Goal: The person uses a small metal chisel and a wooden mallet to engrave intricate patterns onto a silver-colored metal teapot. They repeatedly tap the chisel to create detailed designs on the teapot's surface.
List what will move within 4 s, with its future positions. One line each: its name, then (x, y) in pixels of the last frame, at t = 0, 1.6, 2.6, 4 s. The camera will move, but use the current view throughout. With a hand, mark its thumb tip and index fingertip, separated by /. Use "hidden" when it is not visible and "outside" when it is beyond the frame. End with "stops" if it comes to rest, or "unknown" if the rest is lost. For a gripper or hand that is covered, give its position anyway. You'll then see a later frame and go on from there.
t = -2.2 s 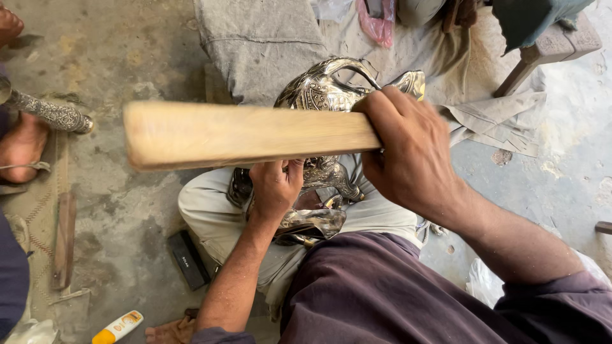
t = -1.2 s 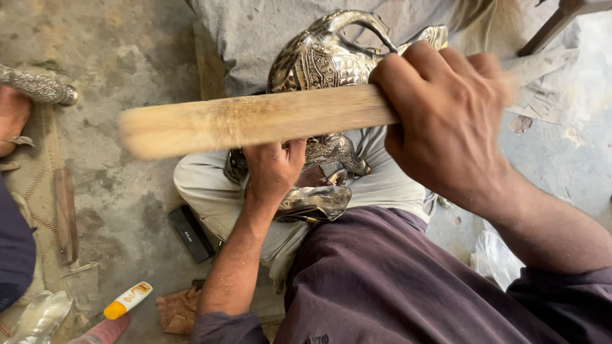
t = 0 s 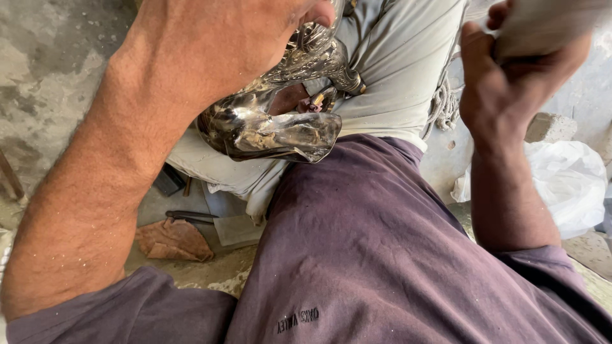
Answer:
flat wooden mallet stick: (545, 21) (543, 16) outside outside
small metal chisel: hidden hidden outside (177, 72)
left hand: (302, 5)/(301, 9) (303, 6)/outside (286, 17)/outside (219, 60)/(191, 50)
right hand: (479, 41)/(546, 3) (496, 60)/(530, 8) (508, 1)/(521, 4) (487, 33)/outside

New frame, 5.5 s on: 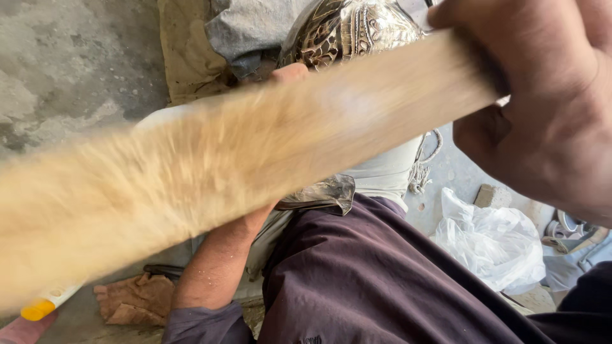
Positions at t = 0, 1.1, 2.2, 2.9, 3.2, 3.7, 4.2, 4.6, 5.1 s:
flat wooden mallet stick: (277, 148) (272, 77) (390, 43) (318, 53) (323, 52) (387, 53) (486, 68) (390, 40) (387, 59)
small metal chisel: hidden hidden (310, 64) (310, 69) (311, 71) (312, 74) (360, 81) (355, 78) (356, 90)
left hand: (322, 112)/(318, 97) (322, 100)/(314, 89) (344, 93)/(326, 64) (337, 91)/(334, 79) (317, 99)/(300, 86) (336, 89)/(318, 74) (366, 100)/(360, 68) (366, 102)/(360, 69) (369, 98)/(354, 76)
right hand: (491, 87)/(474, 23) (470, 92)/(466, 38) (451, 84)/(456, 58) (468, 73)/(469, 33) (462, 65)/(481, 20) (465, 102)/(494, 61) (457, 121)/(515, 57) (485, 98)/(494, 51) (476, 91)/(480, 66)

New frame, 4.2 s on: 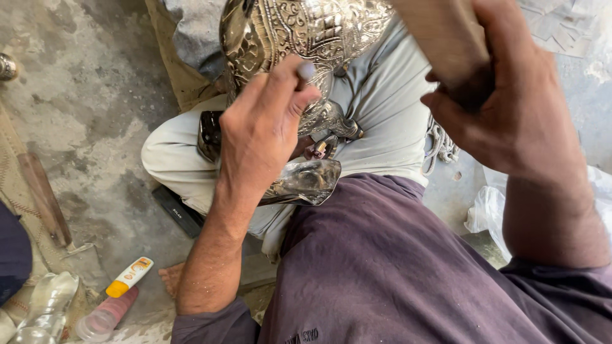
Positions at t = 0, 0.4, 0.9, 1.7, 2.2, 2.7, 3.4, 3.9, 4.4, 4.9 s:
flat wooden mallet stick: (440, 33) (317, 28) (332, 45) (288, 38) (303, 47) (304, 54) (268, 41) (265, 49) (248, 56) (295, 65)
small metal chisel: (304, 75) (301, 72) (302, 85) (292, 80) (290, 84) (285, 91) (277, 100) (279, 93) (276, 98) (287, 102)
left hand: (317, 93)/(300, 62) (319, 94)/(303, 62) (319, 91)/(298, 71) (309, 86)/(286, 68) (307, 86)/(288, 83) (307, 87)/(288, 80) (303, 99)/(281, 86) (303, 97)/(289, 88) stops
right hand: (425, 97)/(464, 15) (448, 67)/(432, 15) (446, 59)/(434, 32) (459, 63)/(449, 28) (459, 54)/(429, 23) (442, 45)/(407, 14) (436, 53)/(436, 3) (439, 46)/(410, 9) (415, 31)/(400, 17) (406, 36)/(400, 25)

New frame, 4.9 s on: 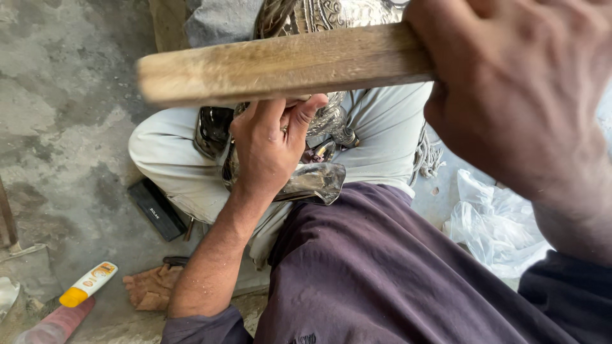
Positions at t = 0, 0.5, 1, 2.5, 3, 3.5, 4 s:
flat wooden mallet stick: (320, 60) (315, 66) (259, 62) (322, 98) (289, 94) (324, 110) (279, 174)
left hand: (318, 100)/(304, 86) (312, 98)/(301, 85) (309, 101)/(298, 88) (303, 120)/(294, 103) (303, 122)/(292, 114) (310, 120)/(301, 108) (327, 129)/(307, 111)
right hand: (438, 43)/(437, 32) (433, 49)/(417, 23) (432, 47)/(426, 32) (417, 68)/(423, 66) (427, 70)/(419, 61) (409, 87)/(413, 76) (409, 84)/(432, 78)

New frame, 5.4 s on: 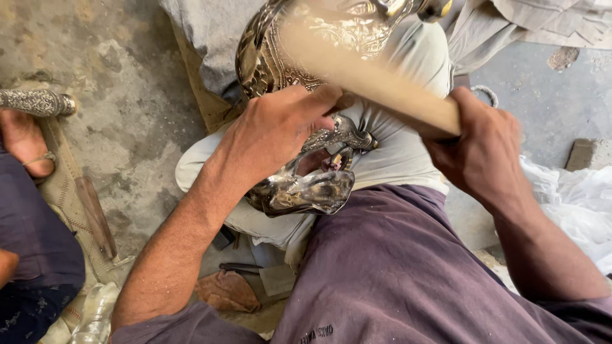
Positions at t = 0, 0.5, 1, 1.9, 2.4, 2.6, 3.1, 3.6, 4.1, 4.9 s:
flat wooden mallet stick: (378, 81) (497, 60) (360, 93) (512, 105) (503, 103) (503, 104) (503, 114) (498, 118) (481, 52) (452, 40)
small metal chisel: (344, 100) (344, 101) (345, 104) (347, 110) (345, 118) (344, 114) (347, 119) (351, 121) (221, 121) (262, 135)
left hand: (315, 121)/(345, 91) (322, 119)/(339, 98) (328, 119)/(340, 97) (325, 121)/(330, 105) (320, 122)/(336, 107) (320, 122)/(335, 102) (323, 126)/(336, 105) (320, 117)/(337, 105) (249, 123)/(228, 111) (280, 142)/(266, 127)
right hand: (424, 119)/(439, 115) (421, 125)/(442, 116) (406, 129)/(426, 129) (403, 130)/(415, 128) (391, 137)/(407, 127) (398, 133)/(410, 131) (398, 137)/(412, 137) (394, 137)/(406, 137) (422, 122)/(448, 98) (403, 69)/(400, 55)

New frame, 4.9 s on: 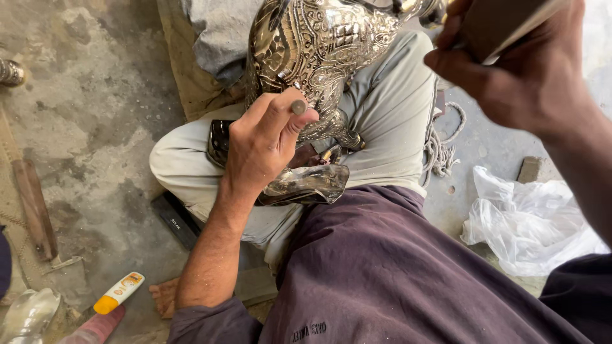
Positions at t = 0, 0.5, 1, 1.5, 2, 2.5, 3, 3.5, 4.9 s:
flat wooden mallet stick: (507, 21) (396, 70) (415, 52) (364, 77) (304, 133) (308, 132) (272, 138) (265, 150) (295, 121)
small metal chisel: (297, 107) (282, 107) (265, 107) hidden hidden hidden hidden hidden hidden
left hand: (314, 117)/(304, 98) (311, 111)/(299, 90) (286, 109)/(277, 100) (298, 123)/(287, 109) (298, 122)/(294, 116) (300, 128)/(293, 117) (294, 130)/(292, 117) (293, 125)/(296, 113) (292, 125)/(291, 111)
right hand: (449, 49)/(452, 33) (476, 39)/(466, 29) (485, 38)/(473, 18) (469, 13)/outside (337, 66)/(299, 34) (333, 90)/(282, 56) (335, 66)/(285, 29) (337, 70)/(285, 42) (344, 71)/(327, 55)

